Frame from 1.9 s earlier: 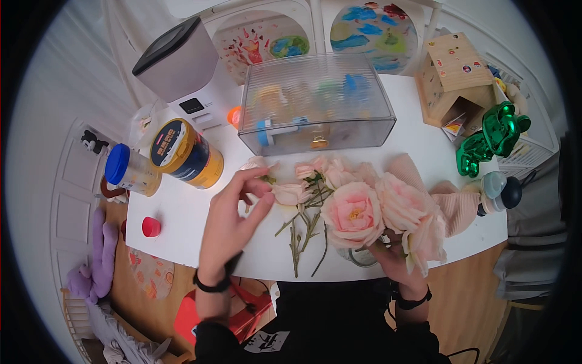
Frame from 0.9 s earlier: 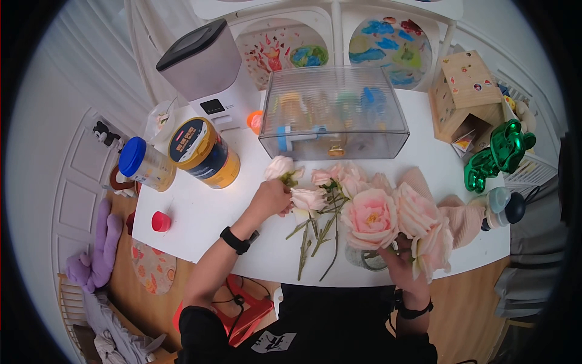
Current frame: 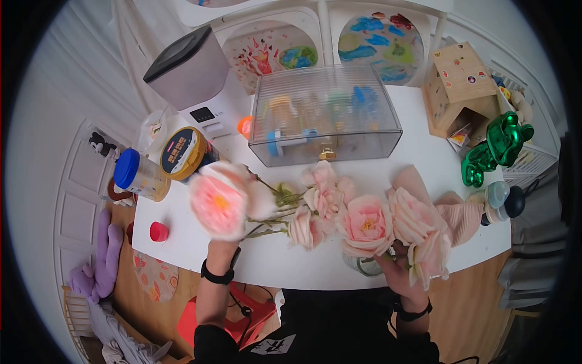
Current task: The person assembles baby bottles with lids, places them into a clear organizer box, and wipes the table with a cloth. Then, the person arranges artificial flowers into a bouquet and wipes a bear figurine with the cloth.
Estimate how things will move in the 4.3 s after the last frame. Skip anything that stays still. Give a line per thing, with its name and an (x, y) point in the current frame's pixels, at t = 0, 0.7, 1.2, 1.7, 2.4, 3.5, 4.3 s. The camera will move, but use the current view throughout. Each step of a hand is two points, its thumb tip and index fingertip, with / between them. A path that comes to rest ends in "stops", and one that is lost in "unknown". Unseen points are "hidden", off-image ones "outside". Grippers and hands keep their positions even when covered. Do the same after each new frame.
pink artificial rose: (221, 202) (214, 178) (231, 260) (246, 243) (325, 255) (333, 230) (342, 236)
pink artificial rose: (305, 228) (296, 262) stops
pale pink artificial rose: (284, 195) (265, 183) stops
left hand: (228, 197)/(225, 185) (230, 194)/(224, 179) (299, 277)/(295, 280) (314, 253)/(324, 246) (335, 258)/(340, 237) (335, 254)/(325, 244) (316, 262)/(302, 222)
right hand: (370, 256)/(379, 223) (371, 256)/(382, 224) (371, 260)/(379, 227) (369, 258)/(373, 231) (369, 250)/(382, 221) (368, 253)/(393, 212) (363, 257)/(393, 216)

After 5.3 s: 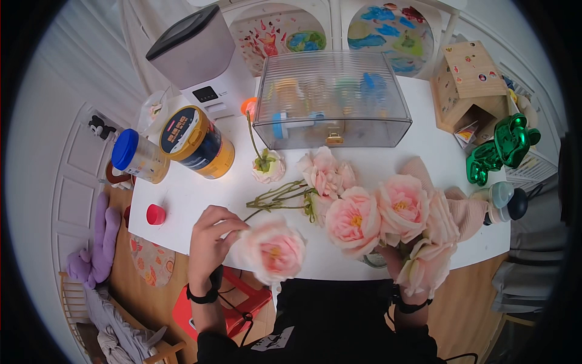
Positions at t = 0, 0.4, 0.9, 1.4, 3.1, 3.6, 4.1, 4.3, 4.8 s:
pink artificial rose: (353, 221) (353, 209) (351, 208) (352, 205) hidden hidden hidden hidden hidden
pink artificial rose: (273, 252) (201, 266) (266, 295) (286, 275) (347, 251) (354, 232) (350, 233) (348, 233) hidden
left hand: (241, 236)/(244, 225) (319, 272)/(301, 264) (348, 248)/(343, 251) (362, 263)/(361, 224) (337, 253)/(367, 214) (354, 240)/(362, 188) (359, 253)/(366, 198) (357, 256)/(362, 201) (257, 218)/(256, 200)
right hand: (377, 244)/(420, 210) (366, 248)/(394, 217) (367, 244)/(388, 208) (368, 245)/(391, 214) unknown

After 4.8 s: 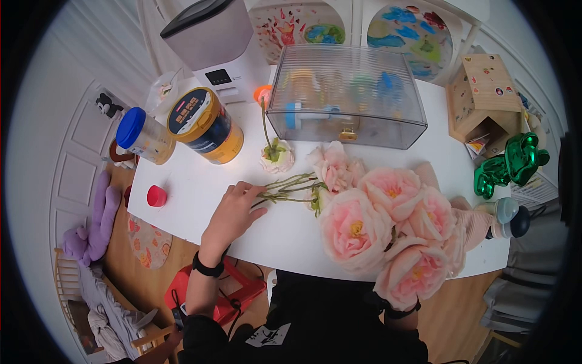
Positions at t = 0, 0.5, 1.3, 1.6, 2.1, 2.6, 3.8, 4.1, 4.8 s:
pink artificial rose: (333, 168) (330, 180) (273, 108) (216, 162) (224, 262) (225, 251) (209, 273) (205, 265) (292, 289)
small pink artificial rosebud: (320, 200) (315, 205) (230, 168) stops
left hand: (261, 208)/(262, 190) (250, 207)/(245, 200) (234, 196)/(249, 192) (288, 273)/(287, 254) (354, 270)/(355, 257) (351, 259)/(350, 245) (346, 266)/(350, 246) (344, 264)/(348, 245) (347, 268)/(354, 242)

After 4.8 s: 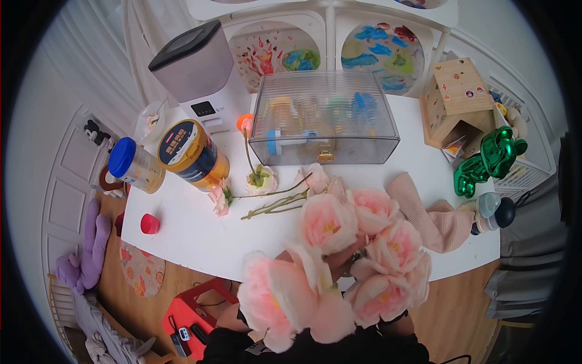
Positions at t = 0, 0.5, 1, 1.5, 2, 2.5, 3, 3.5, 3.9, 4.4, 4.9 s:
bouquet of pink artificial roses: (368, 250) (358, 254) (353, 249) (359, 259) (365, 259) (353, 260) (356, 258) (357, 257) (349, 254) (347, 254) (356, 253)
pink artificial rose: (328, 223) (316, 211) hidden hidden hidden hidden hidden hidden hidden hidden hidden
pink artificial rose: (284, 298) (300, 268) (290, 227) (342, 282) (342, 280) (327, 284) (324, 283) (323, 275) (327, 283) stops
left hand: (333, 276)/(336, 252) (327, 261)/(323, 228) (308, 242)/(273, 214) (334, 304)/(357, 296) (334, 287)/(364, 279) (315, 293)/(323, 256) (336, 287)/(343, 247) (323, 285)/(325, 234) (317, 266)/(293, 207) (298, 284)/(280, 224) (328, 312)/(328, 223)

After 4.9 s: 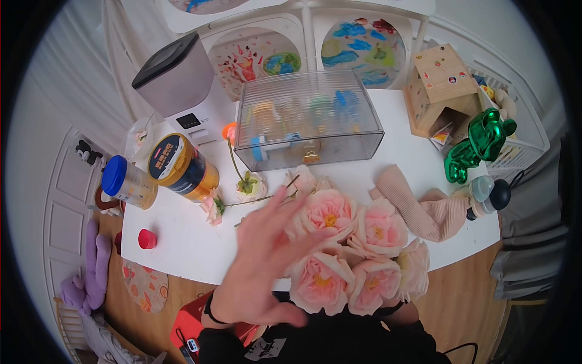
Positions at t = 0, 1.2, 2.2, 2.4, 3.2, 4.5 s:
bouquet of pink artificial roses: (350, 250) (376, 244) (373, 248) (370, 250) (370, 252) (379, 246)
pink artificial rose: (321, 281) (368, 278) (358, 282) (356, 283) (341, 284) (341, 293)
pink artificial rose: (301, 180) (305, 180) (274, 145) (167, 131) (317, 165) (369, 247)
left hand: (319, 312)/(309, 224) (271, 216)/(268, 209) (243, 193)/(257, 200) (222, 193)/(232, 188) (364, 252)/(364, 210) (352, 274)/(377, 259)
right hand: (360, 250)/(361, 238) (340, 245)/(341, 229) (354, 246)/(355, 230) (359, 247)/(361, 231) (370, 245)/(371, 227) (371, 247)/(373, 228)

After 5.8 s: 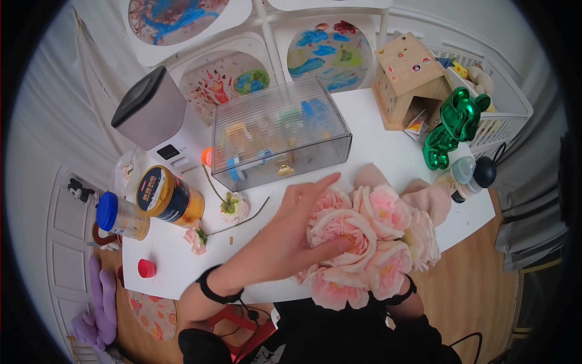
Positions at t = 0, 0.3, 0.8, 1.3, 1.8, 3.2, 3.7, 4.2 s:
bouquet of pink artificial roses: (362, 246) (357, 243) (360, 238) (358, 239) (359, 237) (348, 240) (352, 237) (348, 228)
pink artificial rose: (338, 287) (338, 283) (324, 282) (324, 282) (331, 288) (322, 289) hidden hidden
pink artificial rose: (343, 239) (340, 243) (349, 244) (348, 241) (349, 251) (338, 249) (345, 245) hidden
left hand: (339, 246)/(335, 175) (360, 230)/(354, 169) (363, 234)/(348, 208) (344, 214)/(346, 196) (336, 231)/(336, 192) (337, 240)/(335, 201) (339, 236)/(331, 200) (311, 222)/(304, 185)
right hand: (354, 250)/(357, 228) (356, 252)/(359, 228) (353, 247)/(357, 221) (357, 241)/(361, 215) (356, 240)/(360, 213) (356, 250)/(360, 220) unknown

